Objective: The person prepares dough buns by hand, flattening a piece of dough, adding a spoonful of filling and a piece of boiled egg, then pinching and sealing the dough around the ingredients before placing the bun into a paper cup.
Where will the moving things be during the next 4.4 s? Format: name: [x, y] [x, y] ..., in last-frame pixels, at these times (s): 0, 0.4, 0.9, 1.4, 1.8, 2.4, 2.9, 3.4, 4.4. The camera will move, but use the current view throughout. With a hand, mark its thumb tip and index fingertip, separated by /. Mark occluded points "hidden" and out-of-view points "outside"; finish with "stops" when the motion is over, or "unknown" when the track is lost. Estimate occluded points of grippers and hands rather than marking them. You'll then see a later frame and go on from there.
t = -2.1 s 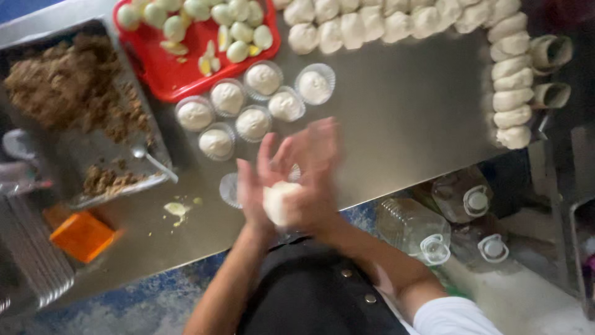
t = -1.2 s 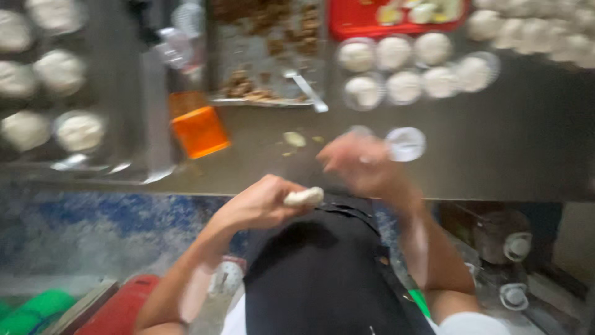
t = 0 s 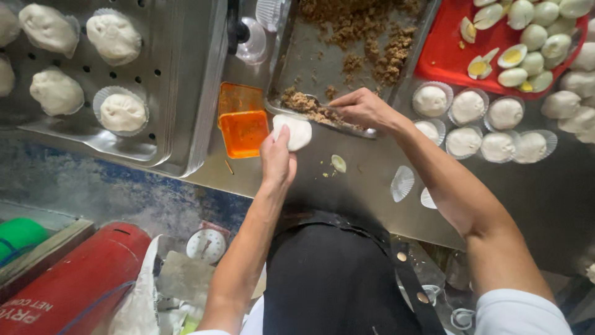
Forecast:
white dough bun: [293, 131] [303, 97] [285, 117] [326, 109] [351, 119] [330, 134] [313, 164] [326, 172] [339, 184]
metal spoon: [325, 106] [316, 101] [332, 93] [364, 124] [418, 131] [395, 129] [392, 141] stops
boiled egg wedge: [338, 163] [338, 163] [338, 163] [338, 163] [338, 163] [338, 163] [343, 155] [338, 178] [351, 193]
left hand: [284, 126]/[292, 120] [283, 92]/[296, 87] [275, 111]/[281, 101] [318, 102]/[323, 91] [338, 108]/[346, 100] [322, 126]/[328, 117] [315, 158]/[317, 151] [329, 167]/[333, 158] [337, 175]/[349, 164]
right hand: [341, 114]/[328, 108] [344, 121]/[330, 105] [342, 99]/[333, 94] [358, 146]/[361, 123] [412, 152]/[413, 137] [394, 139]/[395, 125] [348, 163]/[352, 157] [340, 180]/[341, 171] [361, 205]/[365, 199]

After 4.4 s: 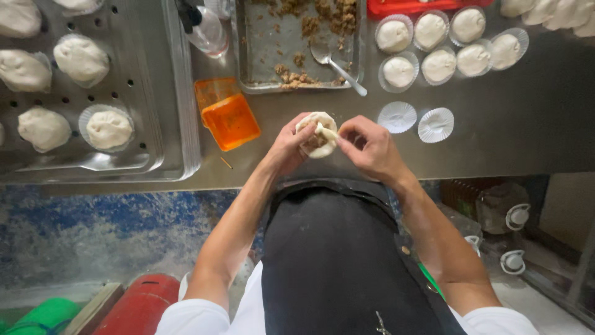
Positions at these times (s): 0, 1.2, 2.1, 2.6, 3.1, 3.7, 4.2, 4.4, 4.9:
white dough bun: [317, 135] [323, 131] [338, 132] [343, 142] [342, 152] [340, 136] [344, 139] [346, 123] [361, 110]
boiled egg wedge: [325, 132] [323, 126] [335, 136] [350, 135] hidden hidden hidden hidden hidden
small egg yolk piece: hidden [361, 111] [344, 123] [354, 129] hidden hidden hidden hidden hidden
left hand: [310, 124]/[322, 115] [313, 128]/[327, 111] [329, 138]/[335, 108] [344, 138]/[351, 119] [344, 149]/[353, 124] [342, 143]/[326, 82] [334, 144]/[347, 116] [328, 119]/[332, 91] [339, 127]/[351, 102]
right hand: [338, 141]/[341, 135] [359, 116]/[360, 110] [361, 139]/[368, 128] [361, 148]/[366, 119] [353, 155]/[353, 136] [353, 147]/[353, 135] [346, 150]/[348, 137] [353, 133]/[357, 123] [359, 126]/[371, 108]

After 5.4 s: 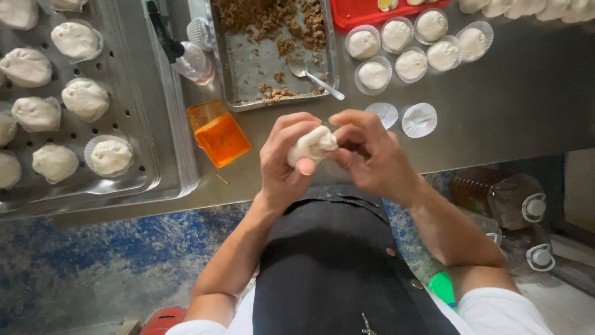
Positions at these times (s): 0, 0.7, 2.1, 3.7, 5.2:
white dough bun: [312, 147] [312, 141] [408, 123] [474, 81] [474, 81]
white dough bun: hidden hidden hidden [511, 103] [254, 163]
metal spoon: [315, 79] [315, 79] [315, 79] [315, 79] [291, 71]
white paper cup: hidden hidden hidden [436, 125] [418, 123]
left hand: [312, 163]/[314, 122] [279, 116]/[312, 110] [402, 129]/[389, 113] [435, 95]/[444, 101] [253, 174]/[259, 157]
right hand: [328, 151]/[333, 133] [330, 143]/[333, 134] [412, 137]/[420, 118] [521, 108]/[520, 98] [301, 80]/[306, 75]

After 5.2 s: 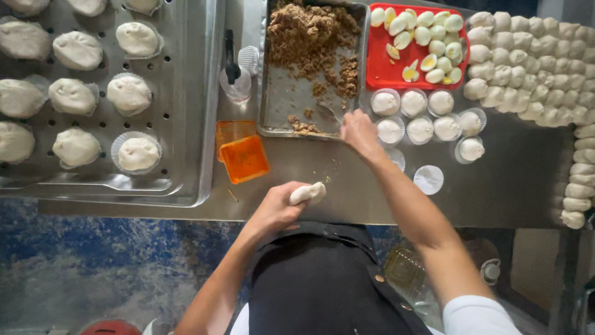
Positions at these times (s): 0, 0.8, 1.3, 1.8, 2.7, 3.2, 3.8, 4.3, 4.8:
white dough bun: [308, 194] [303, 152] [310, 150] [279, 102] [289, 162] [303, 116] [313, 116] [310, 118] [314, 121]
metal spoon: [335, 115] [334, 138] [331, 136] [328, 139] [321, 134] [323, 129] [350, 126] [349, 112] [350, 107]
left hand: [308, 204]/[312, 189] [297, 146]/[302, 144] [296, 138]/[307, 137] [260, 92]/[272, 89] [273, 150]/[283, 147] [288, 112]/[299, 106] [317, 111]/[309, 101] [313, 115]/[306, 106] [317, 118]/[310, 110]
right hand: [343, 125]/[348, 121] [350, 144]/[342, 136] [349, 140]/[338, 131] [352, 147]/[338, 134] [335, 134]/[327, 131] [346, 146]/[335, 128] [364, 130]/[358, 117] [371, 121]/[366, 113] [408, 75]/[418, 72]

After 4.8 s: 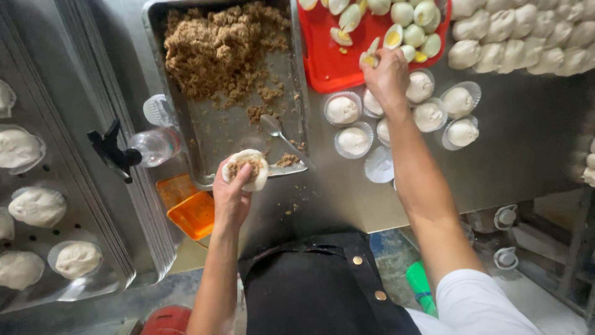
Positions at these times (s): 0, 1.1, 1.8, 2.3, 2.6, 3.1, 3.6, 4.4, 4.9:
white dough bun: [246, 170] [276, 178] [264, 222] [282, 224] [289, 233] [293, 228] [296, 240] [292, 210] [290, 230]
boiled egg wedge: [368, 61] [274, 192] [265, 228] [285, 230] [293, 238] hidden hidden hidden hidden
left hand: [247, 168]/[240, 155] [280, 193]/[274, 164] [266, 246]/[256, 204] [287, 247]/[275, 206] [293, 253]/[289, 216] [295, 247]/[299, 215] [297, 241]/[304, 217] [249, 199]/[288, 194] [256, 298]/[263, 235]
right hand: [363, 63]/[377, 56] [292, 210]/[280, 202] [291, 246]/[292, 229] [303, 242]/[304, 225] [311, 245]/[311, 222] [302, 240]/[299, 216] [301, 253]/[298, 244] [301, 231]/[304, 220] [304, 246]/[301, 232]

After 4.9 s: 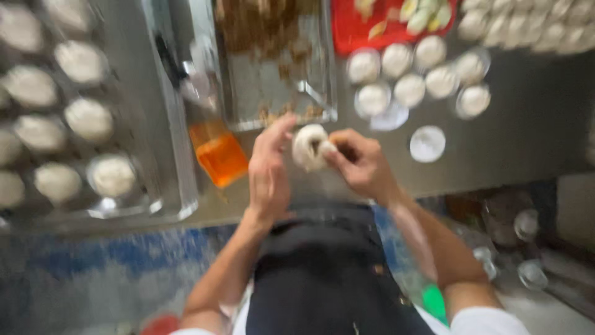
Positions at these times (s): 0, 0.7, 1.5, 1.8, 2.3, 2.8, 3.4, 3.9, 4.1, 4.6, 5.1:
white dough bun: [311, 147] [326, 207] [358, 276] [373, 275] [432, 201] [514, 149] outside outside stops
white dough piece: outside outside outside outside outside outside outside outside outside [536, 190] [508, 184]
white paper cup: [428, 144] [428, 144] [428, 144] [428, 144] [428, 144] [428, 144] [541, 118] outside stops
left hand: [284, 157]/[291, 118] [297, 158]/[320, 146] [293, 151]/[319, 136] [311, 154]/[318, 133] [339, 162]/[349, 162] [380, 140]/[377, 139] [416, 123]/[404, 123] [522, 119]/[509, 109] [530, 125]/[516, 112] [583, 123]/[556, 101] [531, 131]/[522, 97]
right hand: [324, 153]/[322, 142] [325, 167]/[325, 149] [326, 162]/[333, 151] [329, 173]/[326, 165] [352, 198]/[363, 171] [411, 151]/[424, 136] [467, 130]/[489, 116] [548, 146]/[571, 143] outside [567, 194]/[564, 187] [567, 179]/[531, 164]

